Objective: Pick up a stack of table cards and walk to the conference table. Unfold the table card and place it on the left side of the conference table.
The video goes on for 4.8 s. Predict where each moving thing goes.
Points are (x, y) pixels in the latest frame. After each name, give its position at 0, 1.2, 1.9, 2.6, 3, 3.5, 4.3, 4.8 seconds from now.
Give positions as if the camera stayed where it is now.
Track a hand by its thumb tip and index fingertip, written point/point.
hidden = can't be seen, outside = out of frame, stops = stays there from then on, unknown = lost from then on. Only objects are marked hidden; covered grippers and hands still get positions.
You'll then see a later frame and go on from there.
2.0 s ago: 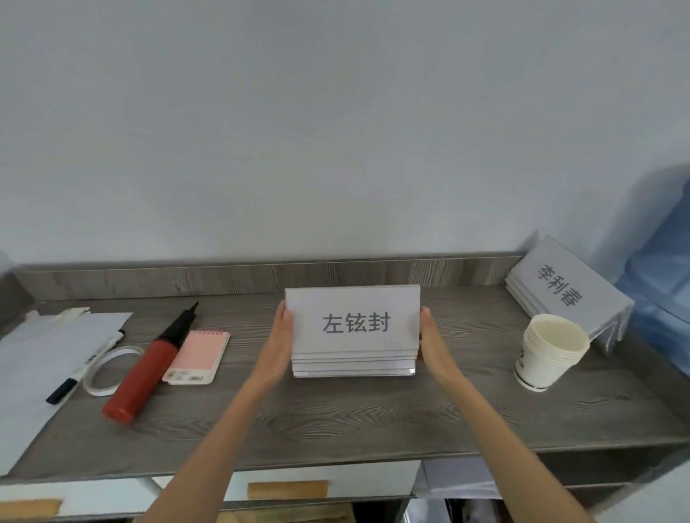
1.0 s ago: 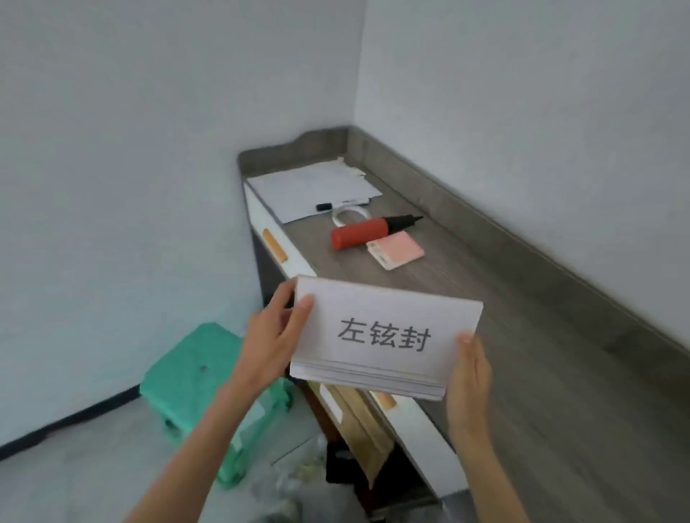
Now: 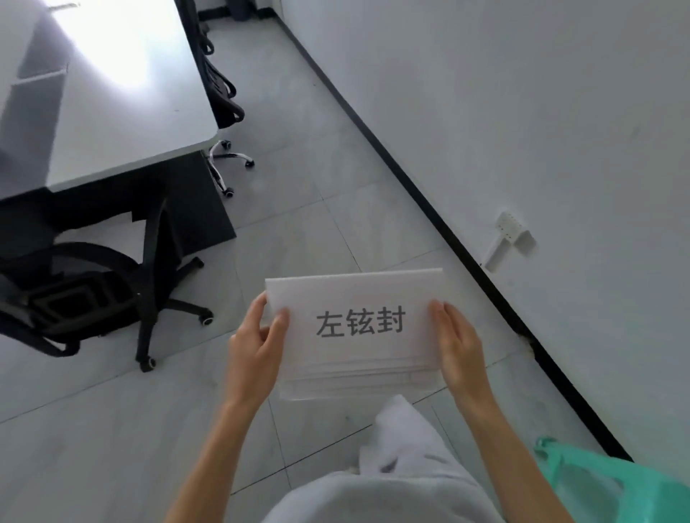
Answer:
stack of white table cards: (359, 347) (222, 56) (137, 63) (134, 76) stops
table card reading 左铉封: (359, 321) (213, 43) (132, 61) (131, 74) (128, 68) (94, 51) (57, 128) (41, 130)
left hand: (282, 309)/(280, 290) (181, 34)/(174, 47) (124, 53)/(104, 63) (120, 70)/(99, 74) (107, 64)/(96, 63) (62, 41)/(52, 42) (34, 131)/(14, 131) (41, 145)/(29, 148)
right hand: (434, 301)/(417, 316) (229, 11)/(227, 29) (126, 32)/(120, 42) (139, 63)/(125, 55) (132, 49)/(111, 43) (95, 21)/(80, 15) (65, 98)/(61, 96) (65, 117)/(61, 106)

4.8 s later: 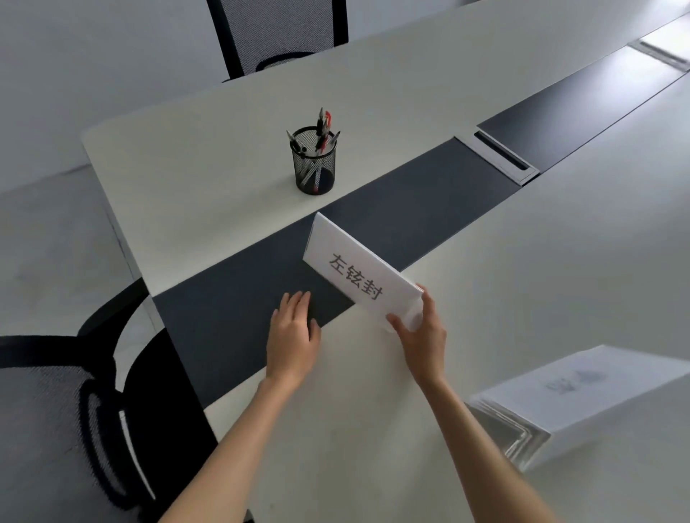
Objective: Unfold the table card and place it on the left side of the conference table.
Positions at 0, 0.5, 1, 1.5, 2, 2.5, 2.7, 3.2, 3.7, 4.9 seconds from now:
table card reading 左铉封: (359, 275) (363, 218) (362, 209) stops
table card reading 李杰: (577, 386) (577, 386) (577, 386) (577, 386) (577, 386) (625, 392) (685, 347) (597, 207) (548, 191) (550, 180)
left hand: (310, 319)/(305, 294) (309, 332)/(306, 313) (310, 331)/(307, 310) (362, 383)/(375, 374) (568, 440)/(541, 397) (676, 443)/(658, 412) outside (605, 197)/(590, 196) (549, 182)/(539, 181) (546, 411)/(504, 402)
right hand: (389, 317)/(417, 288) (378, 256)/(408, 234) (381, 260)/(427, 232) (592, 428)/(586, 376) (681, 398)/(684, 344) outside outside (649, 279)/(621, 263) (630, 292)/(605, 275) (650, 332)/(613, 318)

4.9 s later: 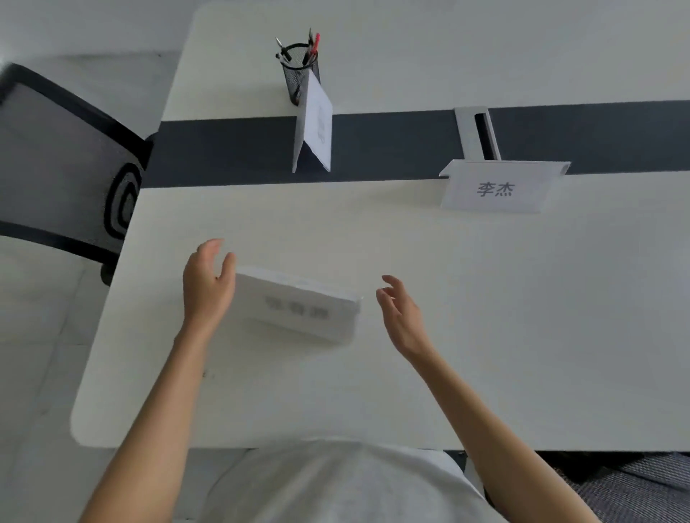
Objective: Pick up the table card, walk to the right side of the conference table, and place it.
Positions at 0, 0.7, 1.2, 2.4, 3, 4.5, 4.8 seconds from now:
stack of white table cards: (296, 307) (289, 344) outside outside outside outside outside
table card reading 张春源: (296, 305) (307, 337) outside outside outside outside outside
left hand: (229, 254)/(224, 243) (234, 284)/(256, 286) outside/(337, 518) outside outside outside outside
right hand: (379, 290)/(380, 276) (349, 353)/(357, 341) outside outside outside outside outside

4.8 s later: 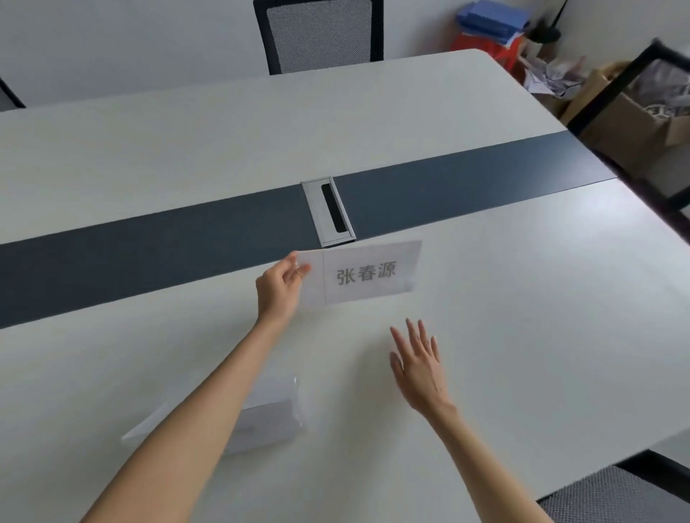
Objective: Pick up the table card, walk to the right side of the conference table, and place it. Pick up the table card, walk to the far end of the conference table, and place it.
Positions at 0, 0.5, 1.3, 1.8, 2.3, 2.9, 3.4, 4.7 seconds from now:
stack of white table cards: (253, 418) (253, 418) (253, 418) (253, 418) (253, 418) (278, 498) outside outside
table card reading 张春源: (361, 273) (387, 240) stops
table card reading 余世芬: (253, 418) (253, 418) (253, 418) (253, 418) (253, 418) (277, 497) outside outside
left hand: (306, 263)/(293, 252) (347, 246)/(335, 238) (347, 243)/(337, 232) (242, 327)/(254, 320) (117, 440)/(131, 417) (170, 503)/(191, 485) outside outside
right hand: (393, 352)/(394, 328) (389, 356)/(386, 330) (391, 356)/(387, 333) (366, 364)/(366, 333) (288, 399)/(282, 378) outside outside outside

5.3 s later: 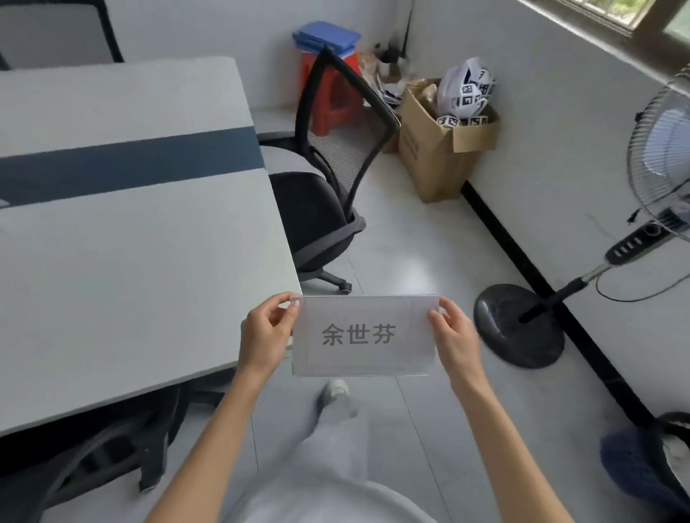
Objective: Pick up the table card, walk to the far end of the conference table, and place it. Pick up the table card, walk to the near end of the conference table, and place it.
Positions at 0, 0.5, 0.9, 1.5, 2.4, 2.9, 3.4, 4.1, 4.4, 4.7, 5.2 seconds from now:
stack of white table cards: (363, 336) (273, 267) (226, 277) (222, 285) (224, 301) (224, 301) (224, 301) (224, 301) (224, 301) (224, 301) (212, 286)
table card reading 余世芬: (361, 334) (268, 251) (221, 253) (214, 251) (120, 155) (116, 171) (99, 172) (53, 170) (53, 162) stops
left hand: (298, 301)/(306, 297) (214, 246)/(208, 238) (185, 261)/(173, 262) (190, 255)/(175, 255) (85, 135)/(80, 142) (90, 158)/(76, 167) (120, 182)/(93, 179) (88, 178)/(59, 172) (87, 182)/(72, 184) (102, 198)/(101, 192) (164, 255)/(150, 272)
right hand: (431, 312)/(423, 304) (295, 201)/(294, 190) (229, 202)/(213, 192) (213, 198)/(195, 194) (118, 101)/(106, 102) (138, 137)/(115, 134) (136, 137)/(114, 135) (105, 141)/(78, 137) (119, 140)/(98, 134) (164, 168)/(154, 176) (194, 178)/(182, 186)

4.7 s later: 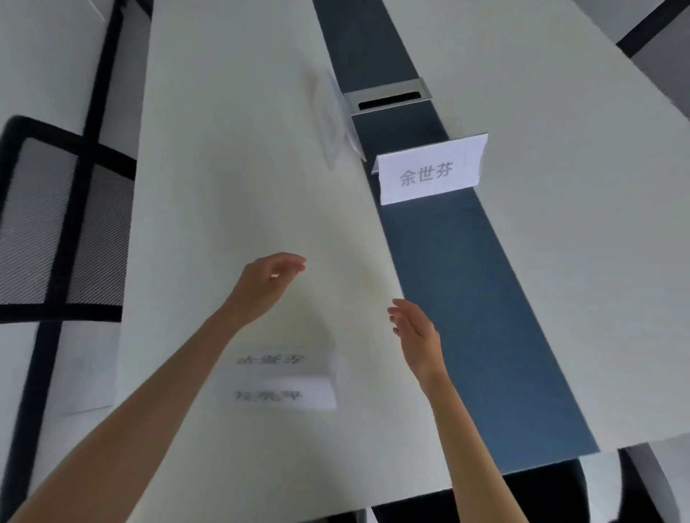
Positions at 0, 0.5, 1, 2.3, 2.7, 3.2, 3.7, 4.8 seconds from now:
stack of white table cards: (275, 380) (302, 367) (285, 472) outside outside outside outside outside
left hand: (291, 271)/(308, 265) (195, 368)/(197, 347) (166, 468)/(186, 469) unknown
right hand: (398, 316)/(388, 302) (325, 392)/(336, 363) outside unknown

